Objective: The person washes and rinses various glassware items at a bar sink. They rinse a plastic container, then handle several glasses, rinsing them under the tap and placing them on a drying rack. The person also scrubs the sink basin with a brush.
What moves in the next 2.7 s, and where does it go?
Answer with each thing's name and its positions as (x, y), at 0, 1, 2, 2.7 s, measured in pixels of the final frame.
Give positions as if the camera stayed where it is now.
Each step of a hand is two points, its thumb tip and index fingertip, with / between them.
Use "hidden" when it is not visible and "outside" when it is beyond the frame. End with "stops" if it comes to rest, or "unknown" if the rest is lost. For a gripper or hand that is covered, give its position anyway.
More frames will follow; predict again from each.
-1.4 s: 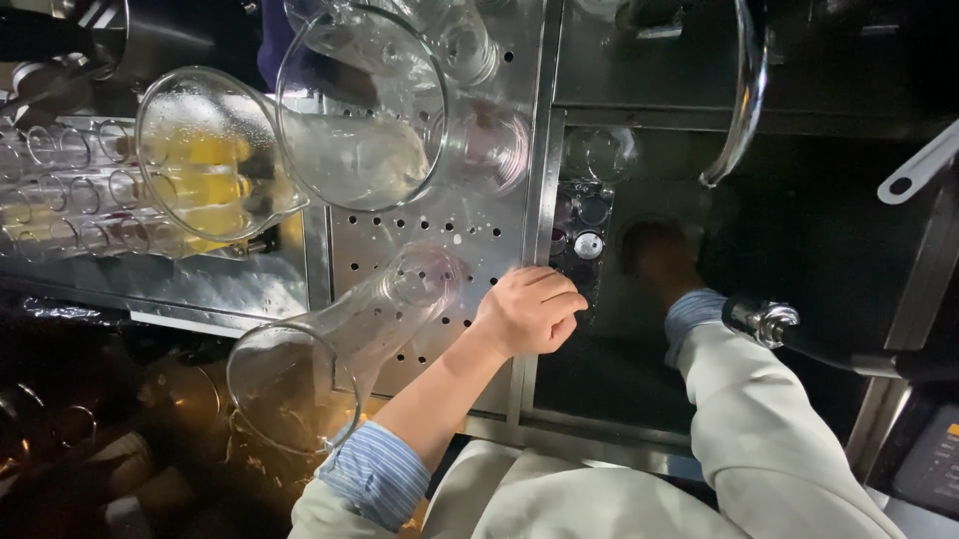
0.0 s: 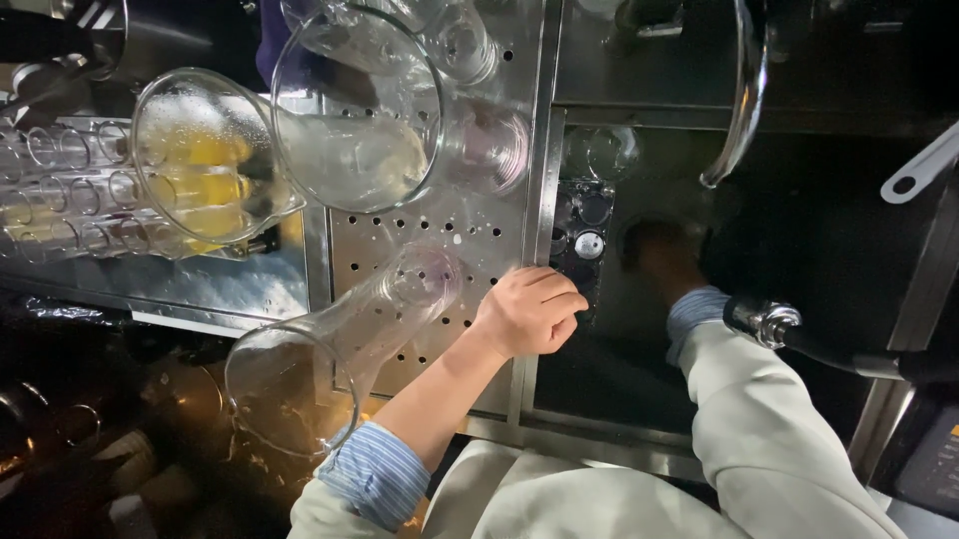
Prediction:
right hand: (640, 231)/(632, 249) (628, 231)/(634, 248) (633, 231)/(635, 245) (629, 262)/(637, 241)

